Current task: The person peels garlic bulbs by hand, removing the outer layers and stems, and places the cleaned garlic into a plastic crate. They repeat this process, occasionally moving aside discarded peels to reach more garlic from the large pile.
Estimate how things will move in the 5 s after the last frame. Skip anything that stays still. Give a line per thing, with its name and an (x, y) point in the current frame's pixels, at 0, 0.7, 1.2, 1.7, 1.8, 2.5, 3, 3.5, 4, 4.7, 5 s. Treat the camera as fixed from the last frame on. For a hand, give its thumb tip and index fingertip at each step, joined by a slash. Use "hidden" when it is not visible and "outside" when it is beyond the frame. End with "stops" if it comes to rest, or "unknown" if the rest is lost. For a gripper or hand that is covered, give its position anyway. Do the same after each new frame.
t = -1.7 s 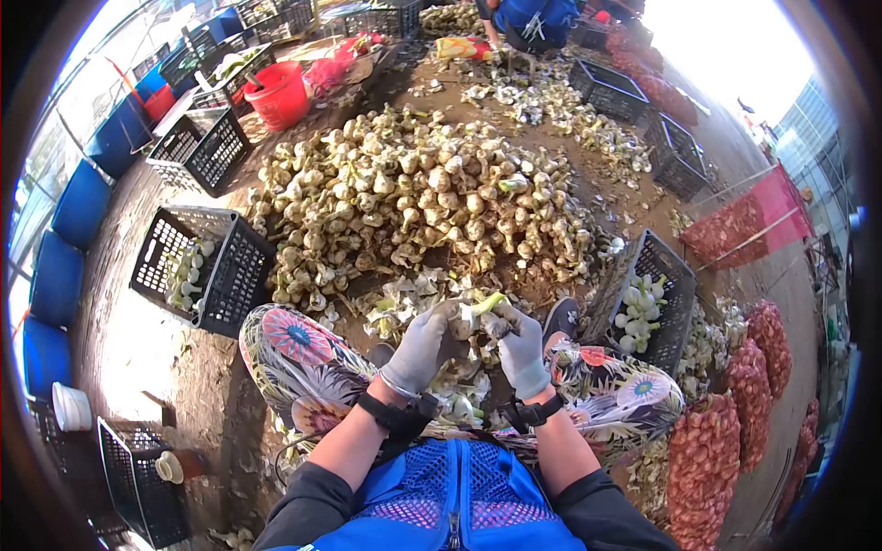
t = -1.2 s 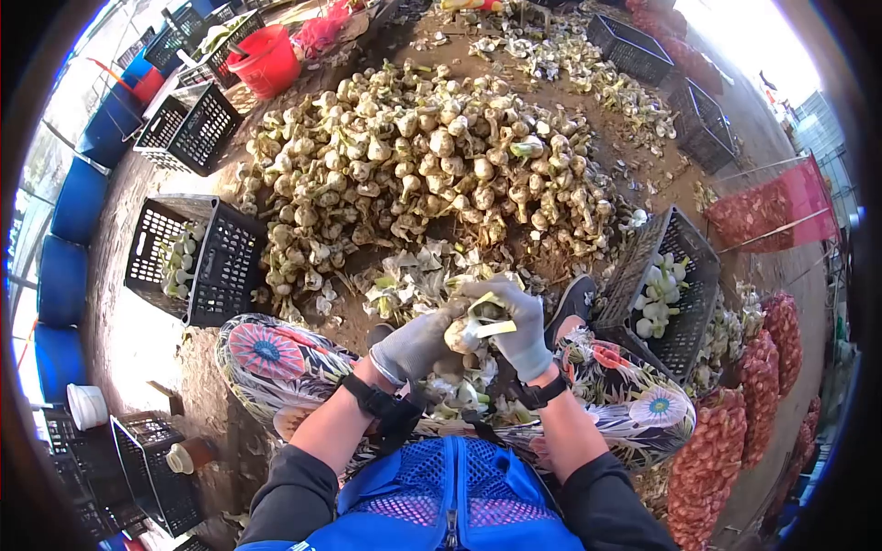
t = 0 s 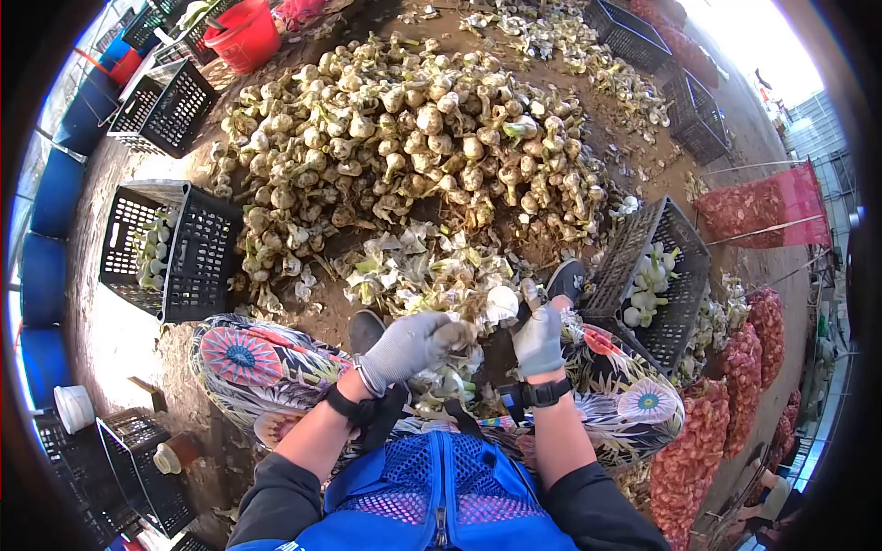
garlic bulb with green stem: (502, 303) (481, 292) (659, 287) hidden hidden hidden hidden hidden hidden hidden hidden
garlic bulb with green stem: (480, 212) (480, 212) (480, 212) (473, 228) (467, 231) (445, 269) (428, 301) (444, 309) (501, 282) (476, 286) (636, 269)
left hand: (463, 330)/(454, 337) (439, 299)/(444, 289) (463, 306)/(458, 299) (448, 272)/(439, 268) (450, 269)/(436, 264) (454, 279)/(436, 252) (410, 272)/(443, 302) (432, 284)/(441, 283) (399, 269)/(398, 259) (457, 308)/(449, 304) (436, 312)/(436, 300)
right hand: (518, 295)/(513, 291) (511, 273)/(504, 267) (579, 260)/(566, 255) (487, 219)/(479, 210) (485, 223)/(477, 214) (472, 268)/(468, 261) (474, 291)/(444, 272) (461, 294)/(460, 285) (528, 277)/(524, 275) (507, 278)/(498, 273) (629, 289)/(619, 280)

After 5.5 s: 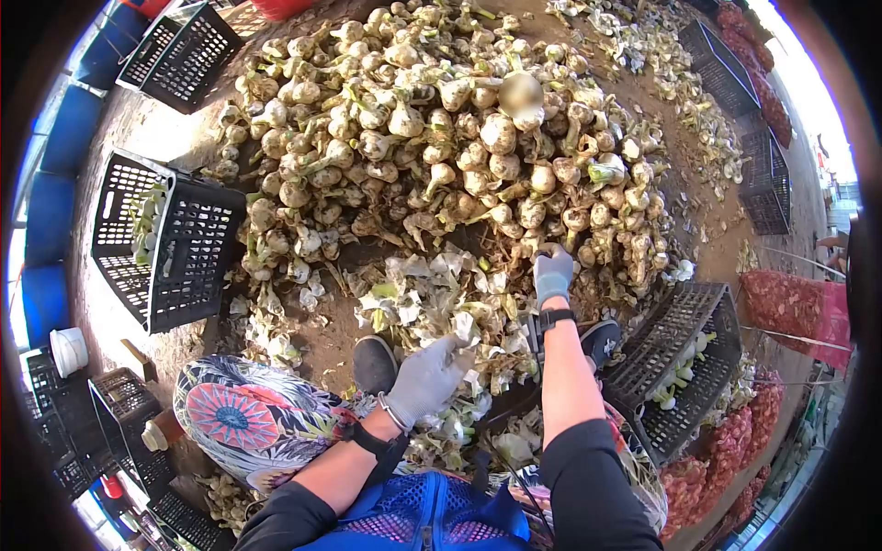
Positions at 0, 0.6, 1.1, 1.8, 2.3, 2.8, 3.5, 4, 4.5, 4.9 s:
garlic bulb with green stem: (547, 249) (470, 353) (465, 366) (459, 380) (460, 393) (445, 394) (461, 371) (469, 379) (474, 387) (474, 387)
left hand: (472, 361)/(464, 348) (476, 379)/(463, 342) (466, 383)/(463, 343) (438, 371)/(463, 356) (435, 377)/(472, 379) (421, 383)/(459, 373) (445, 367)/(461, 347) (459, 377)/(470, 363) (463, 401)/(463, 387) (452, 392)/(454, 386)
right hand: (537, 255)/(541, 248) (490, 346)/(487, 335) (487, 370)/(489, 347) (492, 381)/(488, 364) (491, 397)/(496, 369) (528, 376)/(526, 359) (489, 396)/(508, 375) (463, 403)/(474, 362) (479, 408)/(481, 371) (478, 412)/(481, 375)

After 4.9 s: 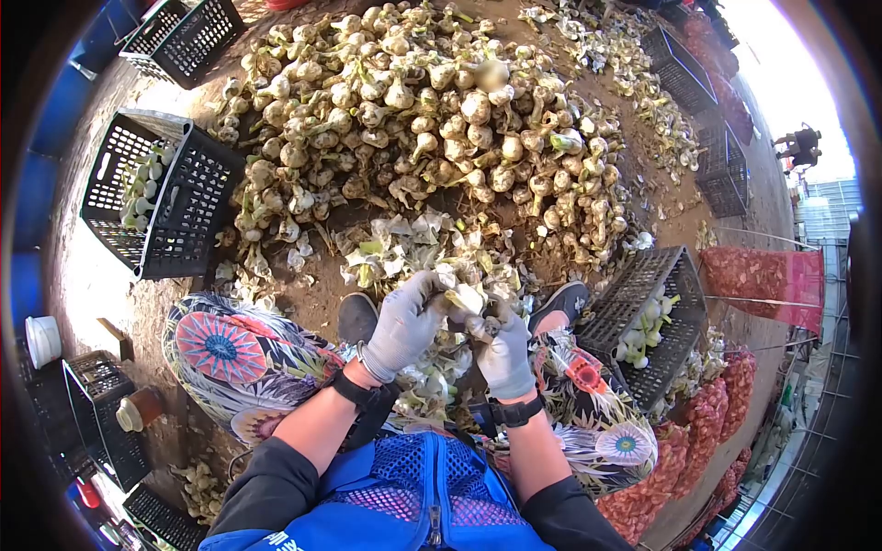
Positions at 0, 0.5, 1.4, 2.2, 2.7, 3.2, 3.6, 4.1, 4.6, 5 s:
garlic bulb with green stem: (467, 298) (487, 294) (491, 296) (445, 290) (443, 288) (446, 290) (442, 287) (435, 290) (429, 286) (426, 286)
left hand: (448, 300)/(449, 296) (443, 292)/(444, 281) (459, 324)/(445, 321) (446, 288)/(439, 276) (432, 283)/(432, 275) (438, 282)/(440, 277) (430, 271)/(429, 271) (418, 273)/(430, 270) (408, 270)/(429, 265) (440, 297)/(434, 270)
right hand: (472, 319)/(471, 292) (496, 316)/(504, 277) (519, 310)/(497, 294) (467, 313)/(456, 305) (468, 313)/(457, 302) (466, 307)/(456, 301) (470, 319)/(462, 312) (456, 312)/(448, 307) (474, 320)/(470, 301) (450, 318)/(448, 310)

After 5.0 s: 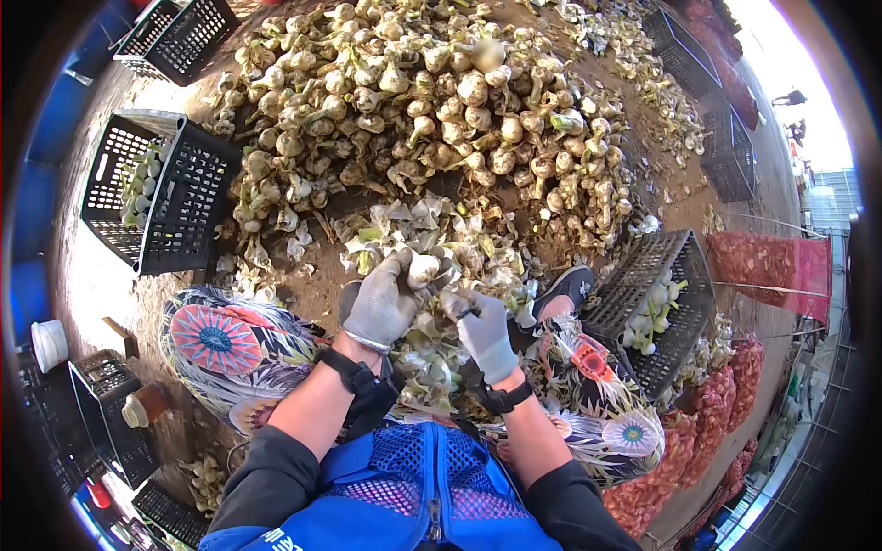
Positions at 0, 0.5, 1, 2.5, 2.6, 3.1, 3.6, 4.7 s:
garlic bulb with green stem: (423, 270) (428, 275) (431, 273) (441, 269) (442, 269) (439, 267) (436, 269) (381, 243)
left hand: (437, 282)/(431, 253) (414, 260)/(423, 253) (408, 254)/(427, 252) (420, 263)/(424, 255) (423, 266)/(427, 255) (418, 262)/(423, 255) (412, 259)/(429, 259) (356, 222)/(374, 221)
right hand: (448, 303)/(446, 295) (447, 289)/(438, 288) (465, 309)/(458, 276) (466, 287)/(459, 280) (466, 281)/(458, 279) (460, 295)/(457, 281) (471, 302)/(468, 293) (463, 268)/(452, 260)

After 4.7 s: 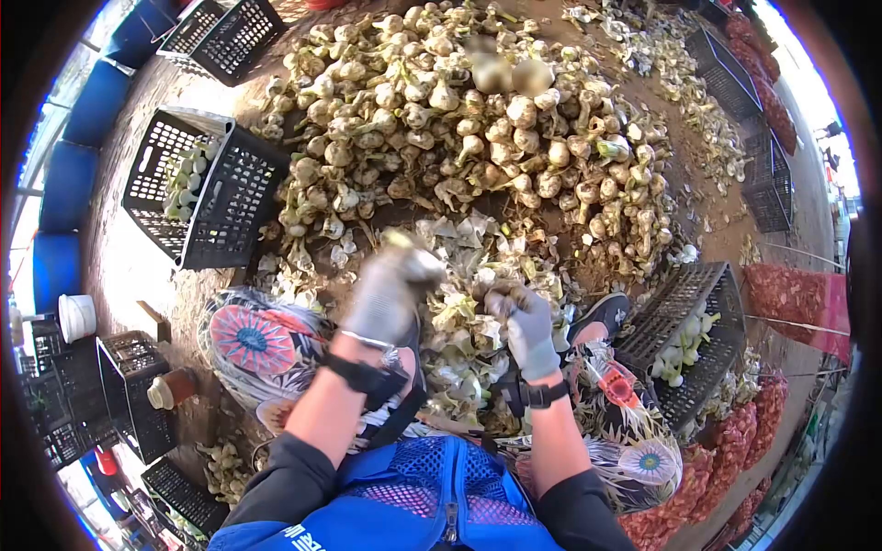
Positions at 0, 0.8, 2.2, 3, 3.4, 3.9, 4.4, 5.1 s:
garlic bulb with green stem: hidden (564, 206) (489, 291) (494, 377) (495, 310) (493, 314) (483, 329) (497, 337)
left hand: (398, 243)/(416, 243) (456, 240)/(464, 239) (475, 285)/(483, 272) (507, 344)/(530, 359) (481, 300)/(497, 290) (468, 290)/(495, 302) (471, 294)/(503, 316) (486, 312)/(518, 320)
right hand: (500, 293)/(490, 284) (556, 215)/(556, 200) (526, 307)/(517, 293) (510, 325)/(503, 300) (542, 329)/(533, 323) (528, 312)/(522, 301) (531, 336)/(521, 303) (552, 340)/(559, 311)

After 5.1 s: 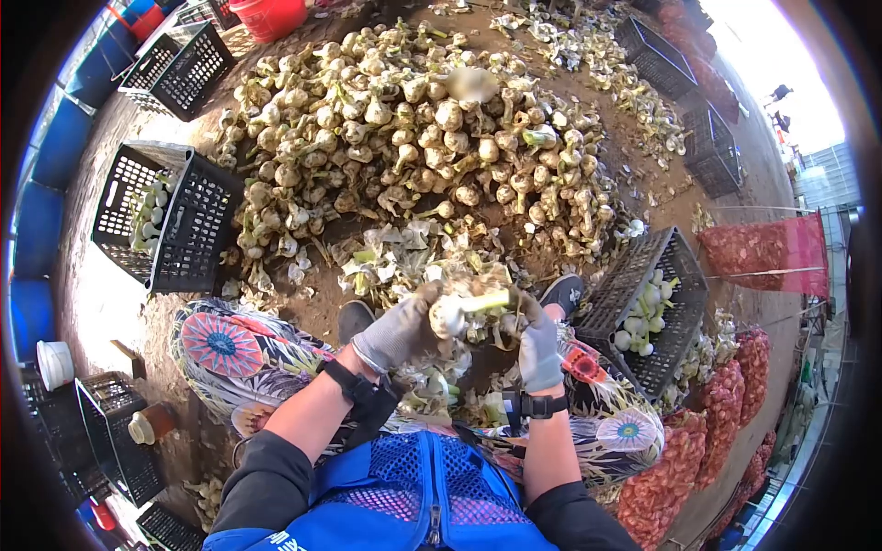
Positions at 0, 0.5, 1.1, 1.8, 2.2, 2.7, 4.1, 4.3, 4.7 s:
garlic bulb with green stem: (448, 315) (514, 300) (503, 302) (480, 301) (411, 278) (661, 301) hidden hidden hidden
garlic bulb with green stem: (445, 209) (445, 209) (445, 209) (445, 209) (445, 209) (445, 209) (416, 265) (422, 270) (432, 280)
left hand: (429, 285)/(465, 295) (431, 306)/(429, 301) (449, 344)/(438, 332) (456, 330)/(450, 279) (422, 300)/(406, 262) (428, 278)/(427, 268) (436, 271)/(408, 245) (432, 278)/(422, 256) (430, 280)/(432, 263)
right hand: (503, 314)/(507, 288) (550, 293)/(548, 281) (539, 293)/(537, 284) (519, 298)/(508, 297) (489, 324)/(498, 303) (589, 271)/(581, 263) (444, 253)/(442, 243) (457, 266)/(453, 254) (458, 279)/(454, 272)

